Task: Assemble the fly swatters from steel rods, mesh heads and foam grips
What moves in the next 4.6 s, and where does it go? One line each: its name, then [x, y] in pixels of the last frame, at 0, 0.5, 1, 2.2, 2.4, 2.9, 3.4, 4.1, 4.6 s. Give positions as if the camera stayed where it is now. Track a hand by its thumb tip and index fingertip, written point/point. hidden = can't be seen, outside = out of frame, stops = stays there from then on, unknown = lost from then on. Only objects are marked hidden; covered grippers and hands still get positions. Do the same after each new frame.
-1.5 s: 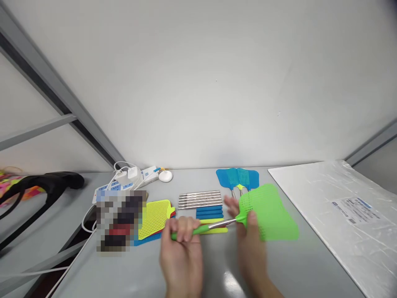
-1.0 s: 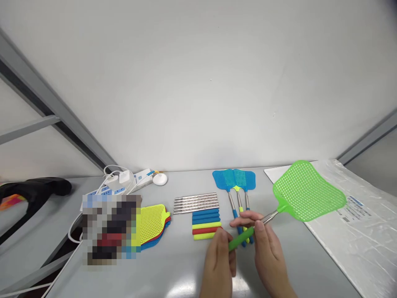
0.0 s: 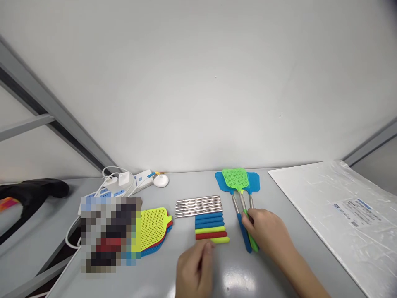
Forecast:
yellow foam grip: [216, 240] [216, 240] [216, 240] [216, 241] [216, 245] [209, 260] [192, 273] [235, 275] [228, 275]
telescopic steel rod: [198, 198] [198, 198] [198, 198] [198, 198] [198, 198] [199, 201] [203, 190] [311, 266] [265, 258]
left hand: [211, 246]/[217, 253] [196, 246]/[203, 249] [194, 246]/[201, 251] [205, 251]/[209, 240] [204, 255]/[209, 245] [196, 269]/[203, 262] [189, 275]/[191, 268] [236, 275]/[240, 272] [236, 272]/[238, 276]
right hand: [245, 212]/[251, 226] [244, 214]/[249, 226] [244, 212]/[248, 223] [280, 220]/[278, 227] [274, 222]/[274, 223] [200, 199]/[200, 195] [194, 192]/[195, 187] [295, 251]/[297, 261] [254, 255]/[250, 264]

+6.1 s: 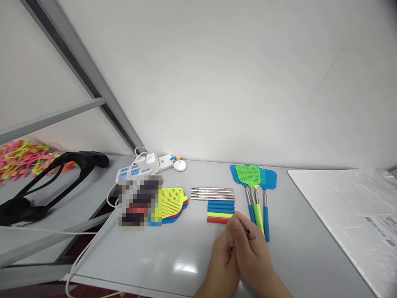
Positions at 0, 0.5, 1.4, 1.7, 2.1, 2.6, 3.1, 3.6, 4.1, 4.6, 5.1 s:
yellow foam grip: hidden hidden [154, 254] [158, 249] [163, 254] [214, 265] [216, 249] [220, 255] hidden hidden hidden
telescopic steel rod: [243, 235] [236, 241] [148, 238] [156, 225] [165, 227] [236, 249] [229, 228] [238, 237] [240, 251] [251, 263] outside
yellow mesh swatter head: [169, 202] [169, 202] [170, 205] [173, 204] [177, 200] [248, 192] [294, 223] [279, 219] [282, 222] [298, 231] [364, 287]
left hand: [243, 235]/[250, 238] [240, 235]/[243, 251] [158, 241]/[169, 247] [163, 238]/[169, 249] [169, 241]/[174, 254] [226, 264]/[226, 281] [229, 240]/[236, 235] [236, 247]/[227, 262] [243, 257]/[234, 274] [252, 270]/[238, 290] outside
right hand: [231, 217]/[237, 240] [221, 227]/[229, 249] [171, 211]/[176, 192] [166, 212]/[172, 193] [171, 201]/[179, 192] [252, 191]/[249, 192] [283, 232]/[286, 230] [268, 224]/[267, 235] [270, 234]/[263, 226] [267, 252]/[267, 263] [306, 286]/outside

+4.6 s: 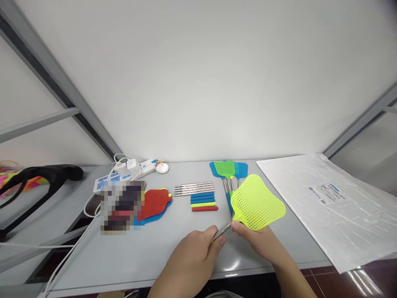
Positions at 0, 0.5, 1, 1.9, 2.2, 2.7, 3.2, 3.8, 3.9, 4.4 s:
yellow foam grip: hidden hidden hidden [141, 279] [149, 241] outside outside outside outside outside
telescopic steel rod: [222, 231] [232, 256] [238, 286] [264, 277] [258, 253] [236, 286] [225, 284] [224, 267] [242, 268] [235, 280]
yellow mesh swatter head: [258, 203] [301, 236] [371, 297] outside outside outside outside outside outside outside
left hand: [222, 234]/[213, 254] [214, 270]/[203, 292] outside/[193, 295] [168, 276]/[168, 277] outside/[183, 282] [136, 297]/[164, 290] outside [135, 280]/[160, 277] [156, 273]/[177, 272] [130, 282]/[151, 289]
right hand: [233, 220]/[235, 230] [256, 233]/[261, 250] [282, 271]/outside [283, 261]/[296, 288] [275, 248]/[286, 278] [261, 262]/[275, 289] [293, 244]/[308, 276] [271, 242]/[274, 266] [260, 247]/[263, 270] [241, 264]/[253, 289]

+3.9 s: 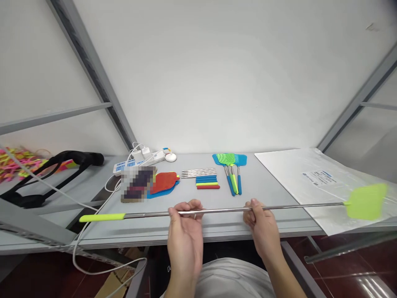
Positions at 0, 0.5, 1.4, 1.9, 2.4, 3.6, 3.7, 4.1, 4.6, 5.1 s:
yellow foam grip: [102, 218] [91, 215] [110, 212] [161, 205] [153, 215] [127, 224] [130, 217] [170, 212] [130, 216] [164, 215]
telescopic steel rod: [236, 209] [230, 217] [224, 205] [288, 215] [262, 209] [218, 173] [220, 173] [257, 162] [232, 181] [244, 182]
yellow mesh swatter head: [366, 202] [375, 220] [352, 191] [362, 195] [372, 200] [280, 134] [290, 136] [326, 114] [313, 146] [306, 150]
left hand: [169, 208]/[185, 210] [151, 211]/[166, 218] [160, 204]/[168, 206] [202, 202]/[215, 203] [156, 208]/[169, 210] [133, 220]/[117, 222] [122, 219]/[99, 223] [156, 216]/[154, 214] [117, 218]/[115, 215] [154, 218]/[153, 217]
right hand: [251, 198]/[255, 218] [236, 208]/[246, 230] [274, 192]/[279, 213] [243, 201]/[247, 220] [242, 200]/[250, 218] [222, 165]/[214, 176] [223, 167]/[217, 177] [209, 183]/[194, 188] [243, 172]/[228, 174] [226, 183]/[208, 185]

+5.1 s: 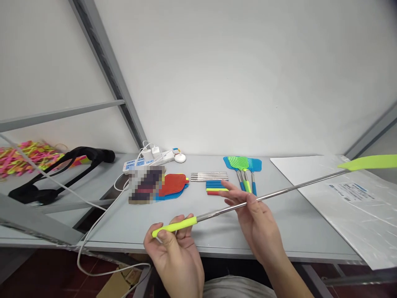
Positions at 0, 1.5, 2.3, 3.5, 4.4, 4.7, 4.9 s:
yellow foam grip: [175, 227] [179, 217] [240, 228] [249, 186] [251, 188] stops
telescopic steel rod: [271, 195] [220, 201] [262, 207] [250, 176] stops
yellow mesh swatter head: [373, 162] [277, 177] [309, 173] [247, 162] stops
left hand: [164, 229]/[162, 226] [166, 214]/[166, 216] [232, 222]/[237, 243] [242, 158]/[237, 164] [252, 208]/[244, 204] [250, 206]/[243, 205] [251, 212]/[244, 214]
right hand: [248, 194]/[226, 195] [268, 198]/[251, 192] [251, 204]/[236, 199] [254, 183]/[251, 179] [255, 189]/[252, 181] [255, 204]/[248, 188] [254, 202]/[249, 186]

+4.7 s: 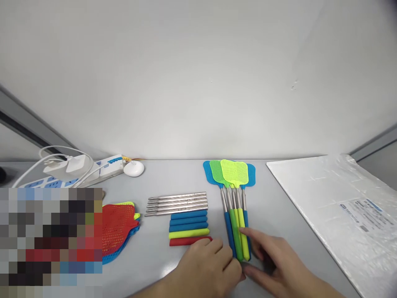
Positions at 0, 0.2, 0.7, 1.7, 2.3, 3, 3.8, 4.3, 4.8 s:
telescopic steel rod: [177, 195] [177, 195] [177, 195] [266, 175] [334, 230] [323, 215] [266, 217] [261, 223] [266, 260]
red foam grip: [190, 241] [190, 241] [190, 241] [190, 241] [209, 242] [216, 293] [206, 258] [199, 250] [206, 268]
left hand: [242, 270]/[230, 275] [243, 282]/[232, 291] [235, 291]/[231, 295] [224, 275]/[219, 271] [209, 275]/[206, 253] outside [197, 268]/[204, 264] [193, 260]/[202, 256] [198, 275]/[199, 270]
right hand: [250, 264]/[239, 231] [248, 257]/[240, 225] [217, 224]/[212, 216] [253, 188]/[256, 183] [320, 213]/[298, 211] [311, 201]/[286, 208] [254, 211]/[249, 221] [247, 237]/[246, 231] outside/[229, 258]

